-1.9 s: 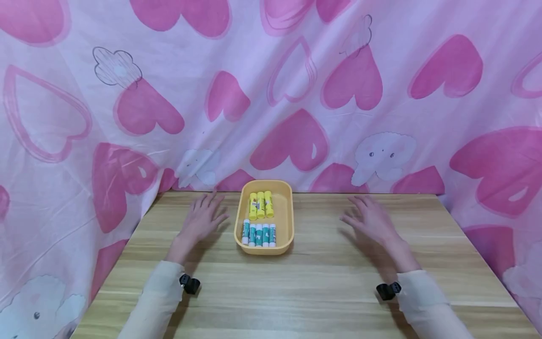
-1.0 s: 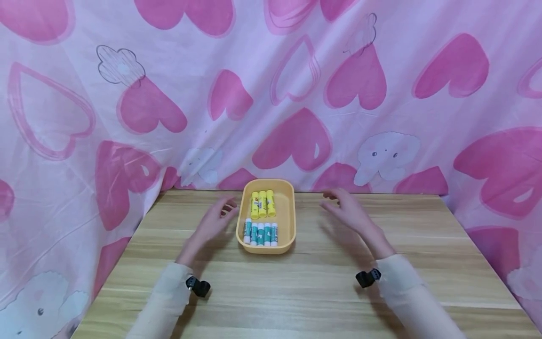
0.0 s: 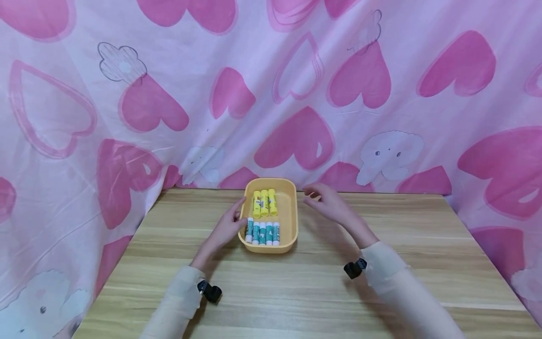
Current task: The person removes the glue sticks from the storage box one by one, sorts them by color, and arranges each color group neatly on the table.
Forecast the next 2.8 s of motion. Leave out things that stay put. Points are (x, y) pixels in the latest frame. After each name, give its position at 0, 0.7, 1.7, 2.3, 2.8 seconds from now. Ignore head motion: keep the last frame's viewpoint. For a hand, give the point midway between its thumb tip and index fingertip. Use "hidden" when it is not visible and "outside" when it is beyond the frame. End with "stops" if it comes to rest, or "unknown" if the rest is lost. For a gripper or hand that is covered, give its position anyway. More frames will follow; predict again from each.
right hand: (304, 195) (283, 188) (268, 184) (266, 189) (267, 197)

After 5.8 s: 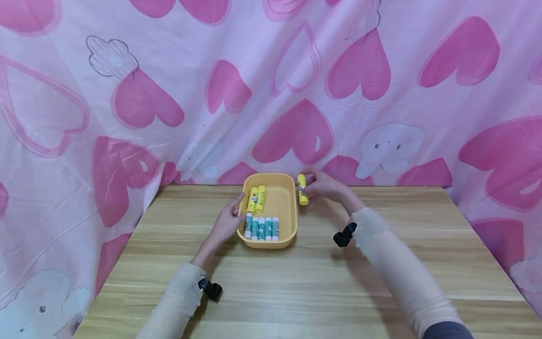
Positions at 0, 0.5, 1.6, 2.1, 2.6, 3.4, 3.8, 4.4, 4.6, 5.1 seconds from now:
yellow glue stick: (302, 189) (305, 198) (308, 204) stops
right hand: (302, 184) (305, 191) (307, 197) (308, 195) (306, 187) (297, 179) (286, 178) (274, 178) (270, 178) (263, 178)

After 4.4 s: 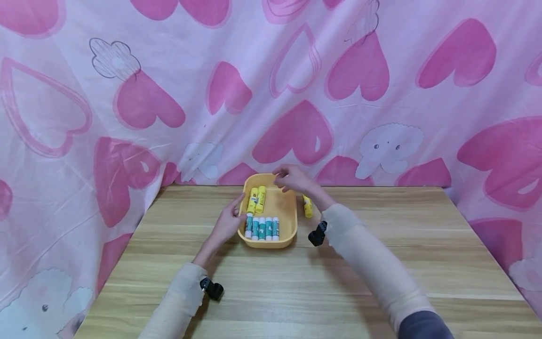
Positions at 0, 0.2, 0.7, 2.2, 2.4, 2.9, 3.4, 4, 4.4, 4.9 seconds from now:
yellow glue stick: (261, 199) (261, 199) (261, 199) (260, 200) (259, 200) (259, 201) (259, 202) (260, 198) (265, 194) (275, 190)
right hand: (274, 178) (270, 178) (263, 178) (259, 193) (258, 196) (259, 196) (259, 197) (260, 192) (264, 187) (274, 184)

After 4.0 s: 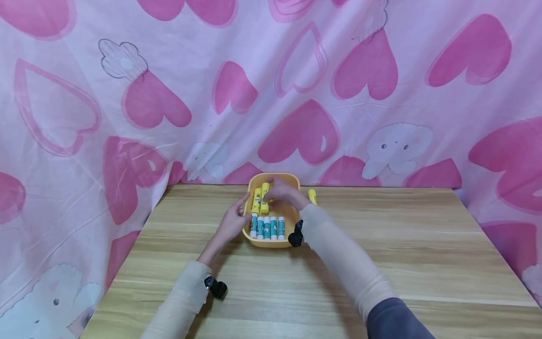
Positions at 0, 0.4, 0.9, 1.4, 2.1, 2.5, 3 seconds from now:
yellow glue stick: (265, 198) (271, 193) (280, 190) (296, 182) (318, 187) (330, 191) (334, 199)
right hand: (265, 192) (270, 187) (279, 184) (296, 175) (319, 181) (331, 185) (334, 193)

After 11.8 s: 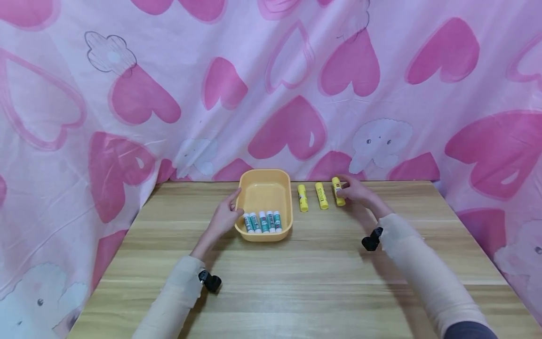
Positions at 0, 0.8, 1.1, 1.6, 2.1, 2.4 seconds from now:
right hand: (337, 184) (344, 189) (345, 189) (348, 182) (340, 181) (334, 183)

